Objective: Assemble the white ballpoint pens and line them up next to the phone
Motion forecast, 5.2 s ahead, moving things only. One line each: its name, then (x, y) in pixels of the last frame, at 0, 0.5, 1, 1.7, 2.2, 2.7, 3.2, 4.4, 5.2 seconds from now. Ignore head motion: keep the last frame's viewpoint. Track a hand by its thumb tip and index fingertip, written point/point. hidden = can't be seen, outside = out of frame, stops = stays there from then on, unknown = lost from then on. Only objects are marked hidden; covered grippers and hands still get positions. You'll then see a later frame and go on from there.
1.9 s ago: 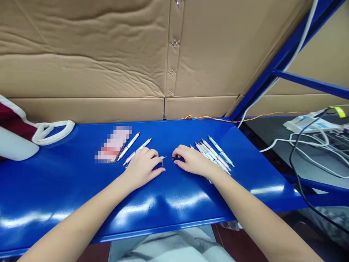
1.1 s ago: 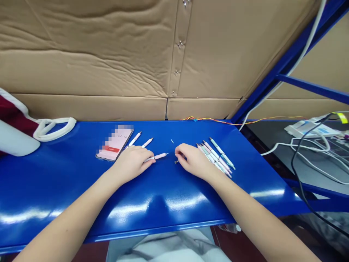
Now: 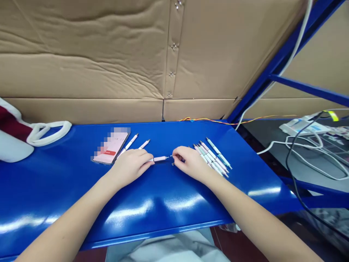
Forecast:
right hand: (176, 157)/(174, 160) (174, 159)/(172, 162) (171, 162)/(165, 155) (175, 161)/(172, 162) (172, 163)/(169, 164) (171, 160)/(169, 162) (170, 160)/(170, 165) (170, 160)/(170, 166) (169, 162)/(168, 163)

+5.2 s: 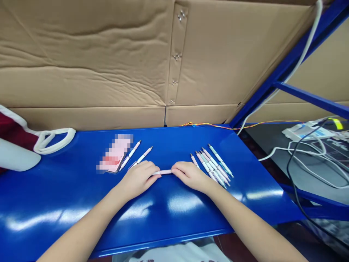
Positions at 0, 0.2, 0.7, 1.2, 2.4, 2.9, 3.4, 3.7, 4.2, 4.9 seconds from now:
white and pink ballpoint pen: (158, 172) (158, 172) (156, 172) (139, 156) (138, 159) stops
white and pink ballpoint pen: (198, 168) (198, 168) (198, 168) (200, 169) (162, 173) (160, 173) (158, 172) stops
left hand: (159, 175)/(161, 174) (159, 175)/(160, 173) (159, 173)/(157, 172) (145, 154)/(139, 151) (164, 176)/(165, 174) (160, 174)/(163, 171) (160, 174)/(162, 172) (159, 173)/(161, 170) (159, 172)/(160, 169) (161, 173)/(161, 172)
right hand: (173, 172)/(171, 172) (173, 171)/(172, 172) (175, 169)/(174, 167) (192, 159)/(189, 152) (173, 165)/(179, 176) (172, 176)/(171, 179) (170, 174)/(173, 177) (171, 171)/(170, 172) stops

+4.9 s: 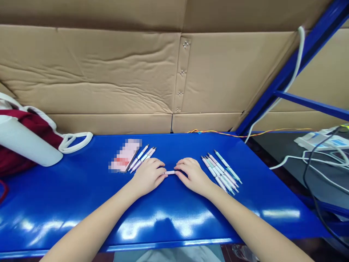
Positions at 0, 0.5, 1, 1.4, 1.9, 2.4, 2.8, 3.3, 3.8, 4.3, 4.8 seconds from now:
tiny pen spring: hidden hidden hidden (173, 175) (169, 169) (168, 170) (178, 161) (176, 164) (175, 166) hidden hidden
left hand: (167, 175)/(167, 174) (166, 177)/(166, 175) (166, 177)/(166, 171) (172, 175)/(171, 176) (167, 171)/(166, 170) (162, 178)/(161, 178) (158, 173)/(157, 172) (158, 170)/(158, 169) stops
right hand: (177, 173)/(175, 172) (179, 174)/(177, 175) (182, 172)/(180, 172) (176, 175)/(175, 176) (182, 171)/(178, 170) (171, 168)/(168, 170) (181, 161)/(179, 163) (181, 164)/(179, 166) (180, 166)/(178, 167) (176, 169)/(174, 170) (180, 172)/(176, 173)

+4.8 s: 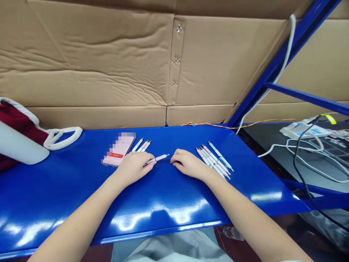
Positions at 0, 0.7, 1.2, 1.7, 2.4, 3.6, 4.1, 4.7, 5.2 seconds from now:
small metal pen tip: (172, 162) (173, 153) (170, 157) (169, 159) (170, 158) (169, 158) (171, 160) (171, 160) hidden
right hand: (176, 163)/(172, 164) (173, 153)/(174, 151) (171, 160)/(171, 156) (170, 162)/(171, 159) (171, 158)/(171, 159) (171, 158)/(171, 159) (170, 160)/(171, 165) (170, 161)/(170, 162) (171, 159)/(170, 162)

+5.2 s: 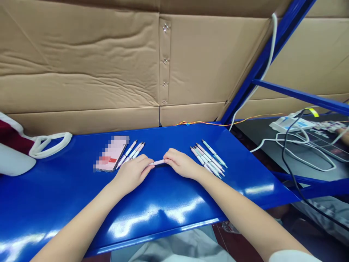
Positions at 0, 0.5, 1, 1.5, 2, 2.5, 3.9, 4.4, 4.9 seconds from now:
white and pink ballpoint pen: (151, 164) (140, 162) (135, 157) stops
white and pink ballpoint pen: (203, 163) (203, 163) (202, 161) (191, 162) (153, 162) (153, 165) (152, 165) (151, 165) (148, 167)
left hand: (152, 165)/(154, 165) (146, 160)/(142, 160) (138, 155)/(135, 154) (146, 155)/(139, 155) (153, 164)/(154, 162) (153, 166)/(153, 167) (152, 166)/(153, 165) (152, 166)/(153, 166) (152, 169)/(151, 165)
right hand: (165, 160)/(164, 163) (189, 147)/(193, 146) (190, 149)/(190, 150) (186, 145)/(183, 143) (167, 159)/(166, 162) (167, 164)/(169, 166) (167, 162)/(166, 165) (171, 160)/(169, 160) (171, 160)/(170, 159)

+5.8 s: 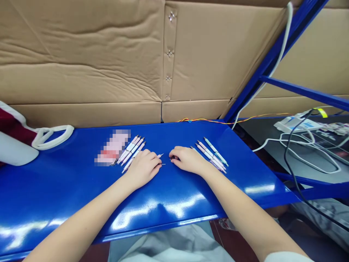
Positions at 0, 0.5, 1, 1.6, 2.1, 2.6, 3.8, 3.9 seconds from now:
white and pink ballpoint pen: (148, 162) (149, 163) (150, 156) (151, 157) (151, 159) (149, 155) (152, 158) (151, 157)
small metal pen tip: hidden hidden (173, 170) (173, 170) (173, 170) (171, 165) (165, 155) (164, 155)
tiny pen spring: (164, 164) (162, 166) (170, 151) (168, 152) hidden hidden hidden hidden
left hand: (161, 165)/(160, 164) (154, 163)/(150, 159) (151, 158)/(151, 157) (151, 159)/(152, 157) (152, 161)/(153, 159) (150, 157)/(150, 155) (152, 160)/(152, 159) (151, 160)/(153, 158)
right hand: (173, 159)/(171, 159) (163, 166)/(164, 165) (174, 151)/(173, 153) (173, 152)/(170, 154) (169, 155)/(167, 158) (175, 166)/(173, 163) (167, 155)/(166, 156) (166, 154)/(166, 157)

